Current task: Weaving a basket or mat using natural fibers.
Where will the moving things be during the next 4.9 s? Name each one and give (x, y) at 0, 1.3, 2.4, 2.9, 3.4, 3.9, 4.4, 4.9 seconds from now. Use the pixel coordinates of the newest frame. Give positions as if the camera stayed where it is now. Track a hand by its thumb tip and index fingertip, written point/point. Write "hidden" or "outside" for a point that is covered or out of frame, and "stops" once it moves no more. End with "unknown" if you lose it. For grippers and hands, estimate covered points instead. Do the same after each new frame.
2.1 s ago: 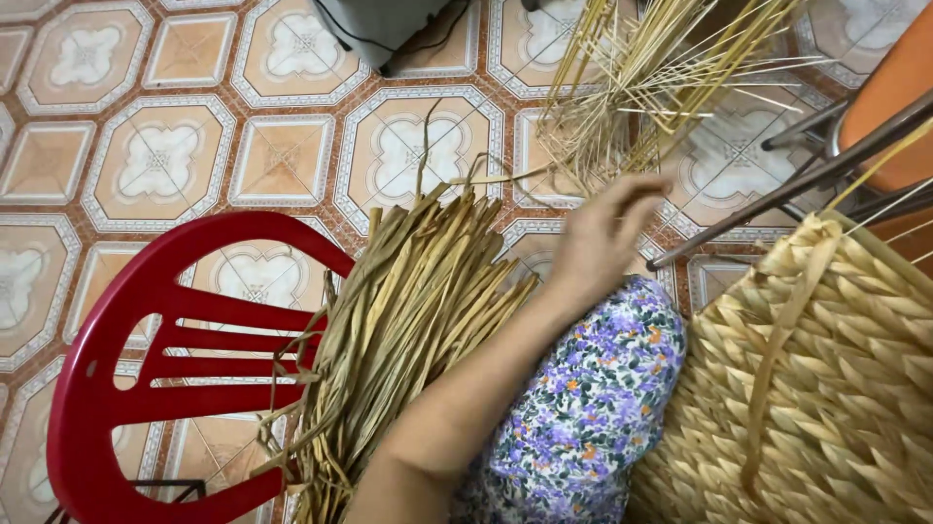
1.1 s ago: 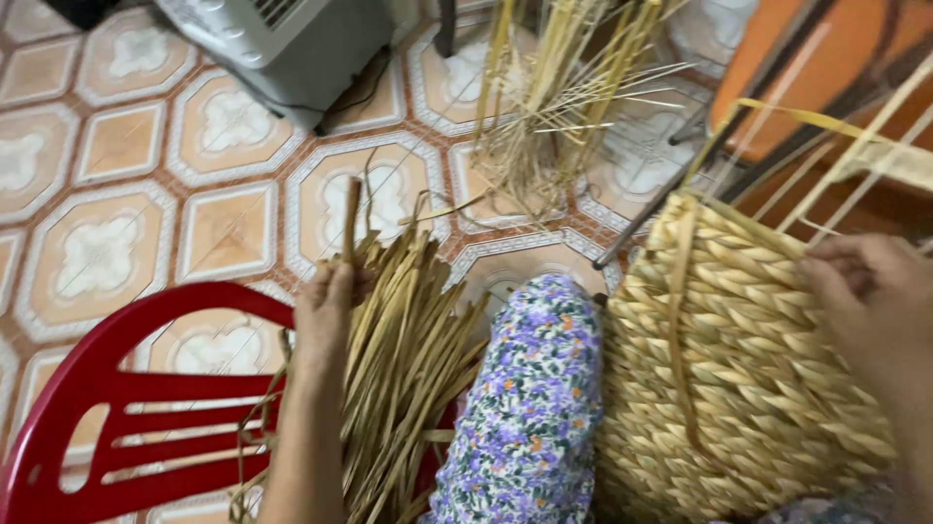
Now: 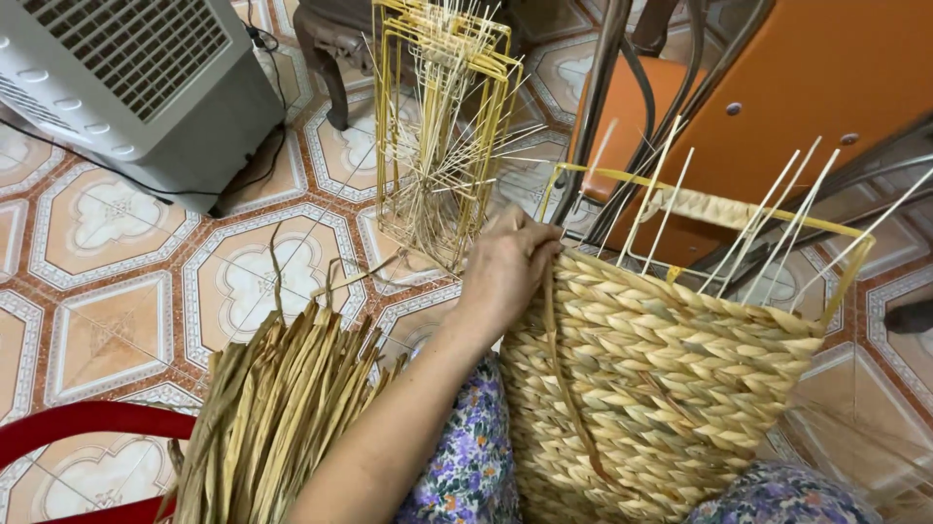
woven basket with yellow wire frame: (656, 371) (638, 376) (646, 373) (639, 380) (640, 377) (636, 373) (641, 376) (646, 380)
dried water hyacinth strand: hidden (714, 335) (701, 164) (613, 286) (658, 285) (608, 268) (697, 279) (643, 336)
left hand: (555, 246)/(553, 231) (548, 235)/(551, 228) (579, 247)/(575, 246) (587, 240)/(583, 251) (582, 237)/(570, 219) (593, 267)/(594, 261) (588, 245)/(586, 240) (600, 250)/(616, 242)
right hand: (823, 358)/(800, 340) (580, 310)/(564, 298) (680, 252)/(667, 214) (630, 303)/(627, 280) (655, 325)/(682, 279) (631, 281)/(621, 262) (612, 267)/(607, 255) (642, 294)/(660, 280)

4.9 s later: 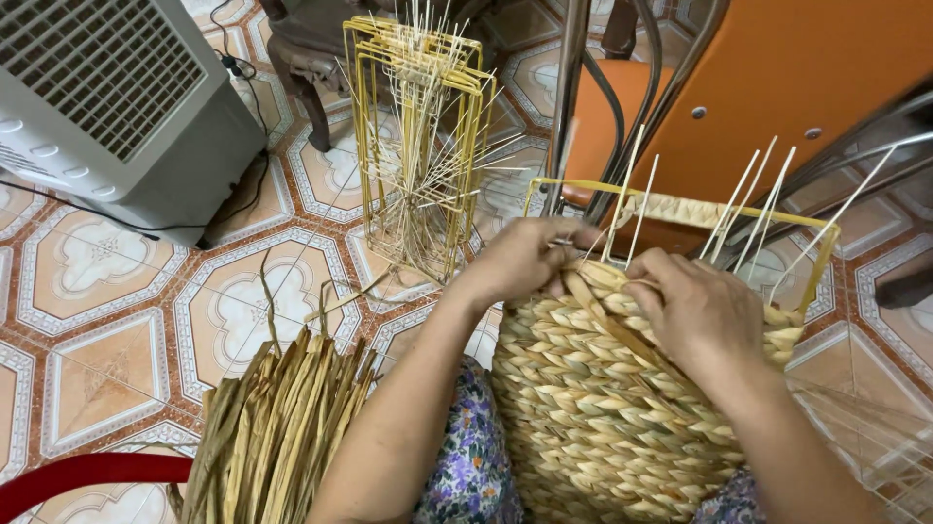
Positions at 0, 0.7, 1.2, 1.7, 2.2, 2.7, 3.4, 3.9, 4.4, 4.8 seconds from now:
dried water hyacinth strand: (627, 335) (641, 279) (702, 221) (691, 233) (664, 318) (633, 304) (750, 270) (666, 277) (658, 337) (762, 371)
left hand: (579, 255)/(594, 246) (592, 257)/(591, 253) (589, 260)/(581, 252) (597, 251)/(591, 253) (614, 258)/(620, 260) (609, 252)/(601, 244) (620, 271)/(607, 261) (635, 267)/(636, 261) (618, 264)/(620, 241) (629, 272)/(624, 270)
right hand: (623, 294)/(640, 279) (642, 294)/(644, 287) (622, 264)/(625, 246) (667, 269)/(657, 271) (675, 300)/(688, 308) (633, 333)/(661, 309) (647, 287)/(646, 279) (687, 295)/(681, 283) (646, 299)/(659, 299) (645, 354)/(654, 339)

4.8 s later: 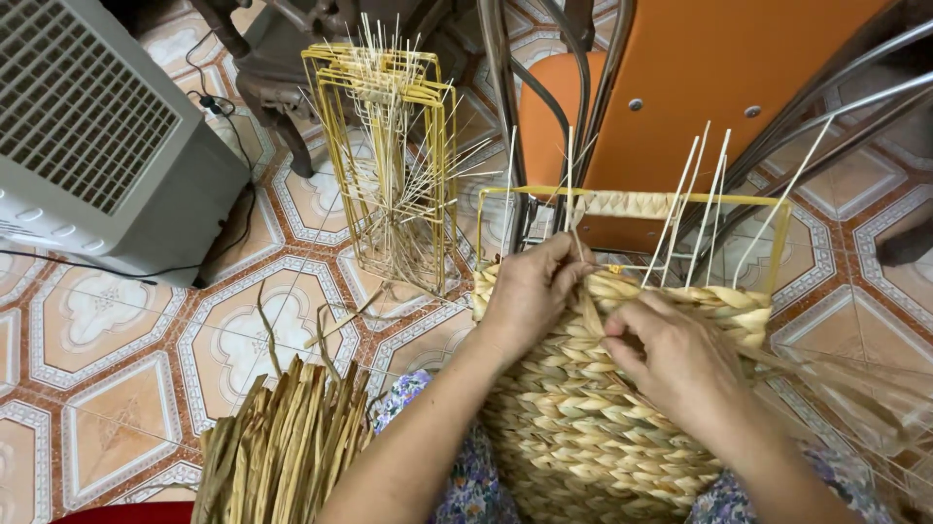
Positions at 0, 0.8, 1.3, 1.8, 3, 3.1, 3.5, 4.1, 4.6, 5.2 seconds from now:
dried water hyacinth strand: (729, 349) (658, 362) (656, 366) (672, 351) (680, 352) (682, 358) (685, 355) (696, 365) (709, 353) (726, 371)
left hand: (587, 265)/(583, 264) (589, 286)/(586, 284) (586, 305)/(592, 298) (594, 287)/(588, 279) (604, 302)/(582, 297) (607, 300)/(583, 300) (598, 283)/(593, 278) (596, 271)/(596, 259) (594, 264)/(592, 260) (661, 290)/(664, 279)
right hand: (617, 344)/(626, 328) (669, 257)/(658, 243) (624, 278)/(606, 267) (718, 246)/(705, 237) (624, 281)/(613, 286) (622, 280)/(612, 282) (682, 248)/(655, 239) (640, 280)/(631, 274) (681, 282)/(665, 283) (686, 262)/(660, 237)

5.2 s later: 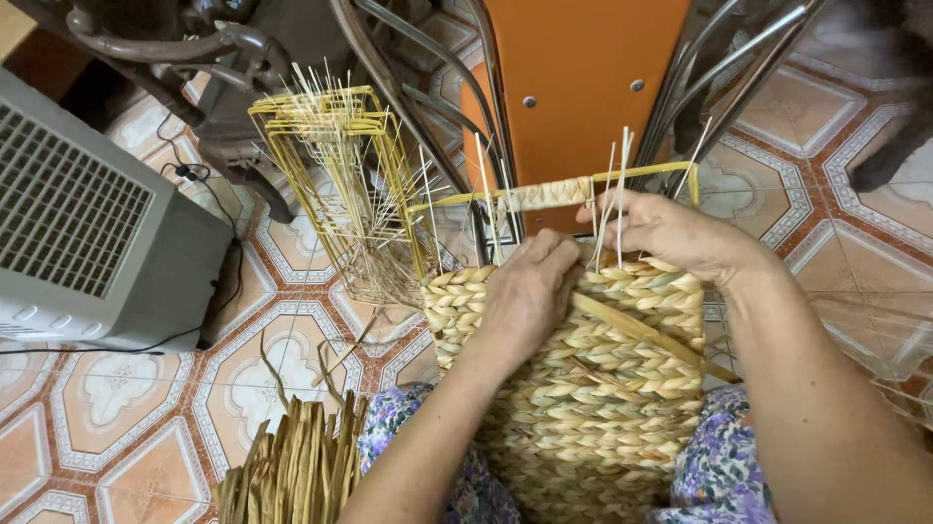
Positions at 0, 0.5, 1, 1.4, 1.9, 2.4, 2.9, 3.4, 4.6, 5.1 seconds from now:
dried water hyacinth strand: (649, 332) (640, 330) (632, 324) (626, 320) (641, 282) (703, 202) (611, 260) (623, 273) (642, 311) (644, 299)
left hand: (579, 270)/(580, 259) (561, 270)/(552, 264) (584, 328)/(615, 317) (549, 286)/(566, 254) (558, 277)/(565, 267) (554, 268)/(548, 260) (573, 265)/(587, 252) (568, 250)/(572, 258) (615, 260)/(619, 251) (460, 239)/(468, 228)
right hand: (604, 239)/(582, 220) (708, 180)/(694, 170) (607, 305)/(588, 292) (649, 313)/(646, 299) (702, 291)/(690, 273) (578, 249)/(576, 243) (633, 260)/(636, 239) (625, 336)/(604, 317) (654, 274)/(674, 279) (671, 266)/(684, 281)

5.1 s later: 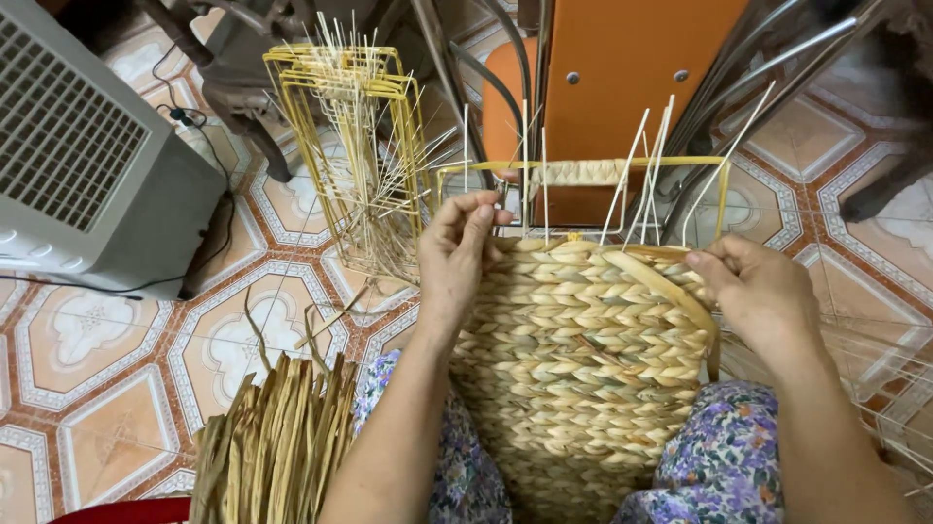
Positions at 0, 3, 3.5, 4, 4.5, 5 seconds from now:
woven basket with yellow wire frame: (580, 349) hidden (580, 371) (591, 344) stops
dried water hyacinth strand: (671, 288) (671, 288) (671, 288) (689, 294) (681, 300) (649, 281)
dried water hyacinth strand: hidden (280, 384) (708, 350) (692, 253) (822, 301) (833, 287)
left hand: (488, 209)/(496, 199) (280, 452)/(299, 438) (554, 400)/(554, 375) (636, 239)/(630, 229) (624, 267)/(619, 258) (631, 241)/(618, 240)

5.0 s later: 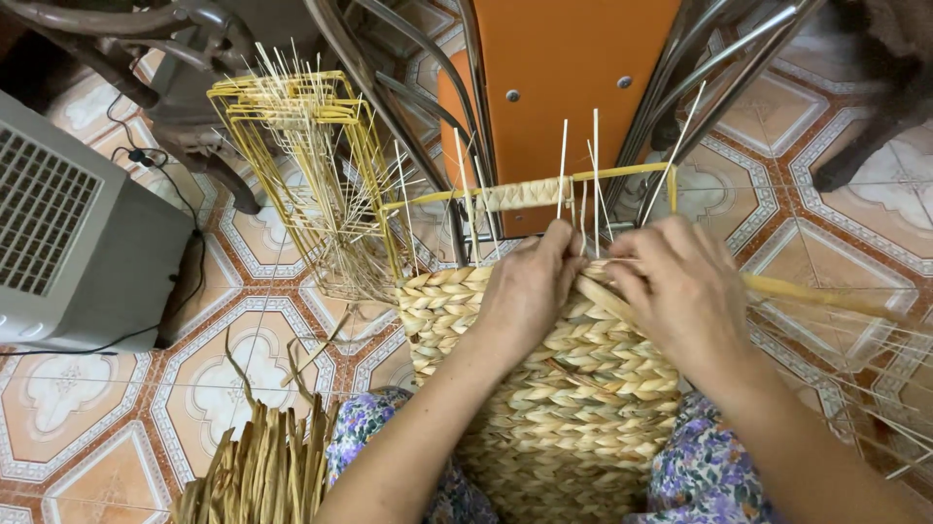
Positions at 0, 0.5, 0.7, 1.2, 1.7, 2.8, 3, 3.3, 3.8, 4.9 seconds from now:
dried water hyacinth strand: (780, 291) (821, 320) (625, 282) (673, 323) (670, 314) (680, 210) (657, 217) (744, 191) (666, 265) (669, 274)
left hand: (582, 261)/(569, 261) (611, 268)/(598, 261) (602, 260)/(587, 257) (610, 256)/(599, 251) (588, 243)/(585, 235) (625, 245)/(608, 253) (622, 260)/(610, 260) (623, 247)/(622, 240) (649, 255)/(658, 250) (653, 247)/(632, 250)
right hand: (607, 281)/(626, 265) (645, 270)/(641, 251) (641, 259)/(639, 247) (673, 251)/(658, 231) (679, 288)/(698, 280) (658, 258)/(651, 240) (641, 254)/(636, 251) (712, 226)/(700, 227) (691, 278)/(702, 262) (692, 255)/(686, 245)

